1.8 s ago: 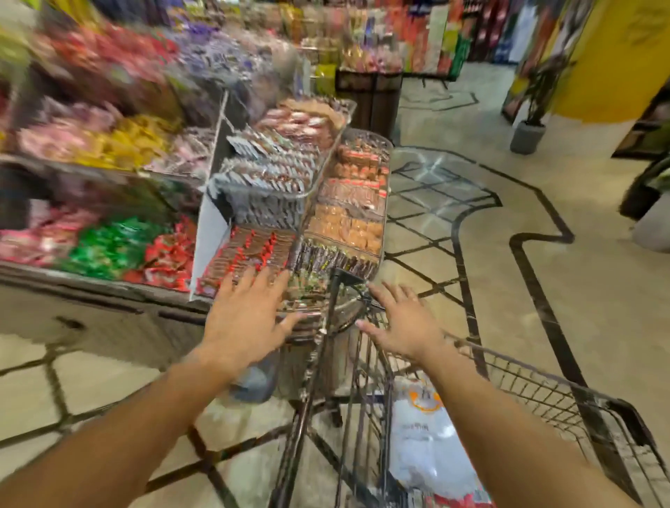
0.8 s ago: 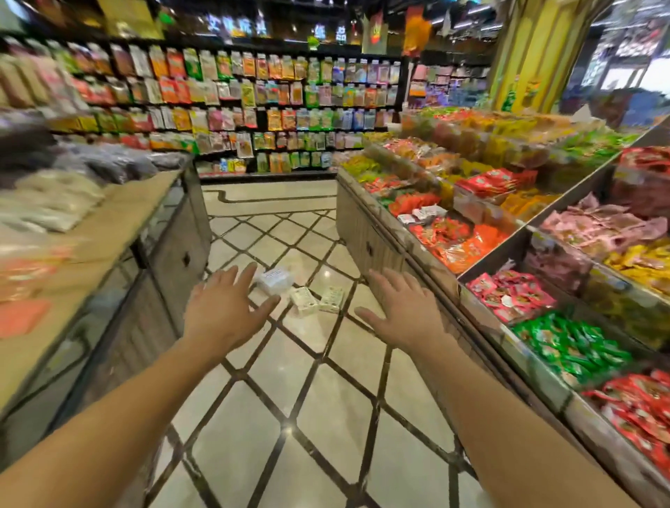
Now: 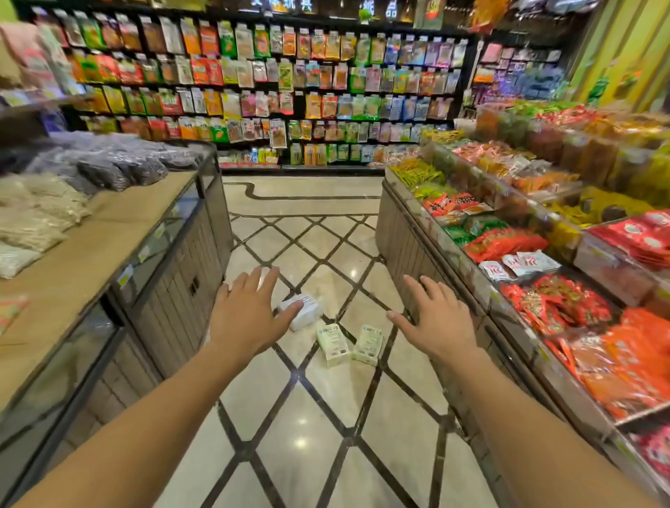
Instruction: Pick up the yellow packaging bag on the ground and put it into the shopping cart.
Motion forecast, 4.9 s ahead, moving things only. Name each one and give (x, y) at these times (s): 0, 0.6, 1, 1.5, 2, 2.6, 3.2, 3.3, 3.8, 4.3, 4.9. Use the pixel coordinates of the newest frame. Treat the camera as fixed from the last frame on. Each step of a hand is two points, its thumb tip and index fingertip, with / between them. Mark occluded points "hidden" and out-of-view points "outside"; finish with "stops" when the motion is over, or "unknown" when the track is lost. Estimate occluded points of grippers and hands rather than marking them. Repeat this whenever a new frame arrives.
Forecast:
pale greenish-white packaging bag: (333, 344) (333, 344) (333, 344) (333, 344) (334, 344) (332, 348) (327, 323) (328, 306) (353, 198) (416, 149) (663, 299)
pale yellow packaging bag: (368, 345) (368, 345) (368, 345) (368, 345) (368, 345) (366, 346) (358, 320) (361, 305) (395, 207) (478, 158) outside
left hand: (300, 297)/(275, 264) (325, 214)/(310, 199) (333, 220)/(319, 213) (332, 291)/(321, 286) (334, 332)/(323, 329) (337, 336)/(325, 342) (332, 310)/(321, 313) (333, 293)/(323, 296) (360, 187)/(352, 189) (424, 137)/(421, 138) outside
right hand: (388, 308)/(406, 273) (380, 235)/(396, 220) (369, 236)/(380, 229) (361, 306)/(371, 302) (364, 339)/(381, 331) (359, 341)/(372, 339) (355, 314)/(371, 308) (359, 299)/(375, 294) (394, 200)/(404, 204) (479, 148)/(504, 149) outside

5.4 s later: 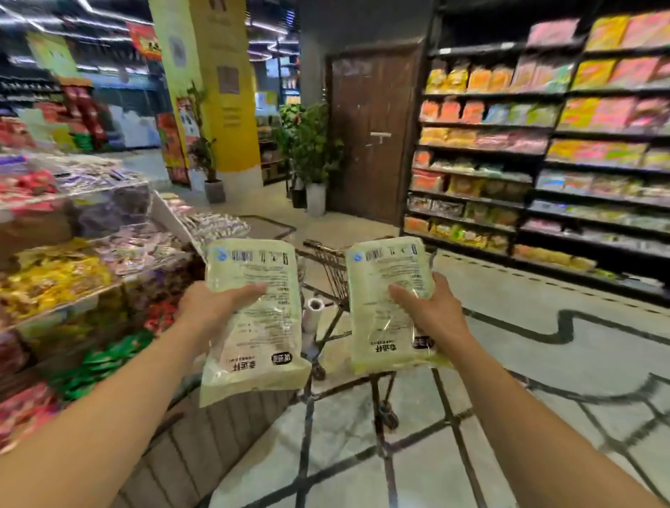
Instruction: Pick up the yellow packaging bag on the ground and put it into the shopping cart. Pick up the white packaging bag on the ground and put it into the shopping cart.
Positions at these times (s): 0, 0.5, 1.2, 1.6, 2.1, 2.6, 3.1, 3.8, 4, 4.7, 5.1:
pale greenish-white packaging bag: (253, 317) (366, 248) (418, 220) (399, 217) (368, 238) (367, 258) (365, 265) (368, 256) (368, 256) hidden hidden
pale yellow packaging bag: (392, 304) (448, 253) (471, 227) (439, 218) (398, 232) (380, 250) (375, 258) (375, 260) (375, 260) hidden hidden
left hand: (265, 281)/(247, 290) (379, 231)/(364, 236) (426, 210)/(415, 214) (403, 211)/(394, 213) (371, 230)/(358, 238) (364, 252)/(354, 262) (361, 261)/(347, 269) (352, 235)/(335, 232) (344, 227)/(326, 224) (433, 307)/(443, 336) outside
right hand: (391, 284)/(411, 276) (448, 235)/(465, 234) (471, 215)/(481, 214) (439, 209)/(445, 208) (397, 224)/(399, 224) (378, 243)/(377, 242) (372, 250)/(369, 248) (355, 234)/(346, 229) (342, 224)/(329, 219) (361, 270)/(322, 262) (324, 425)/(251, 434)

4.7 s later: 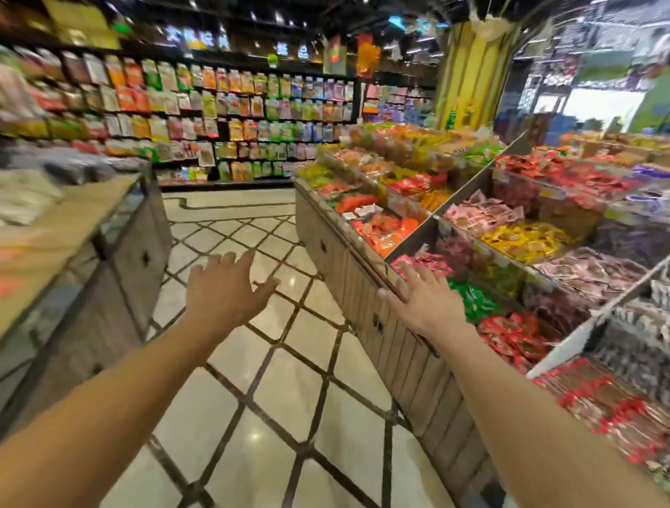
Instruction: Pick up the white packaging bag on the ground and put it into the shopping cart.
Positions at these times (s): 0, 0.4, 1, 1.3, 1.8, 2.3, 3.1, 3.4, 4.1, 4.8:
large white packaging bag with black stripes: hidden (235, 279) (235, 279) (235, 279) (235, 279) (235, 279) (235, 279) (235, 279) (234, 279) (231, 263)
left hand: (279, 276)/(252, 248) (221, 237)/(200, 221) (206, 185)/(190, 175) (202, 174)/(190, 166) (206, 166)/(197, 161) (202, 172)/(193, 170) (205, 217)/(199, 219) (218, 248)/(211, 250) (230, 273)/(213, 278) (229, 256)/(217, 263)
right hand: (380, 287)/(399, 259) (281, 237)/(294, 217) (245, 188)/(254, 178) (237, 176)/(245, 169) (234, 168)/(241, 162) (227, 175)/(232, 172) (218, 215)/(223, 214) (228, 244)/(233, 243) (236, 268)/(246, 270) (234, 254)/(240, 253)

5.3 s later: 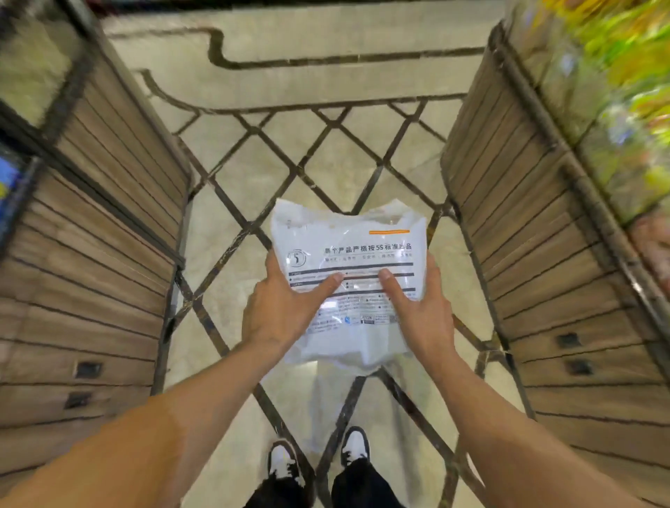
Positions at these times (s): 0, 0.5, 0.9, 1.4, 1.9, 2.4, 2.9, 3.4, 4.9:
large white packaging bag with black stripes: (351, 285) outside hidden hidden hidden hidden hidden hidden hidden

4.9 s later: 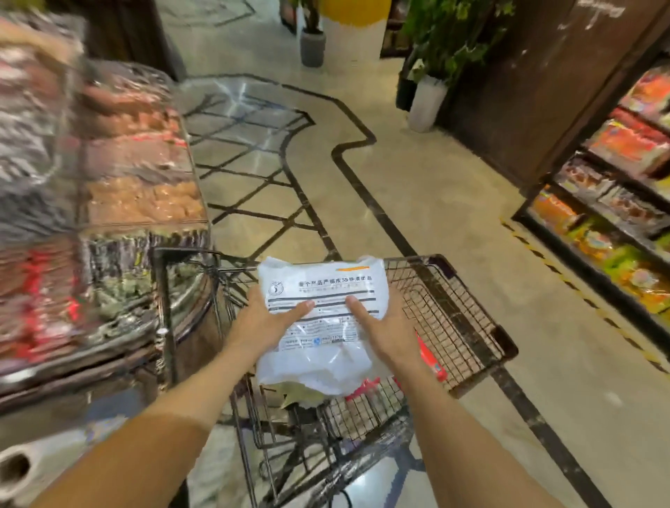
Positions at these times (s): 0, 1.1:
large white packaging bag with black stripes: (322, 323) (313, 333)
left hand: (316, 300)/(284, 289) (294, 326)/(260, 306)
right hand: (346, 297)/(374, 288) (331, 305)/(355, 297)

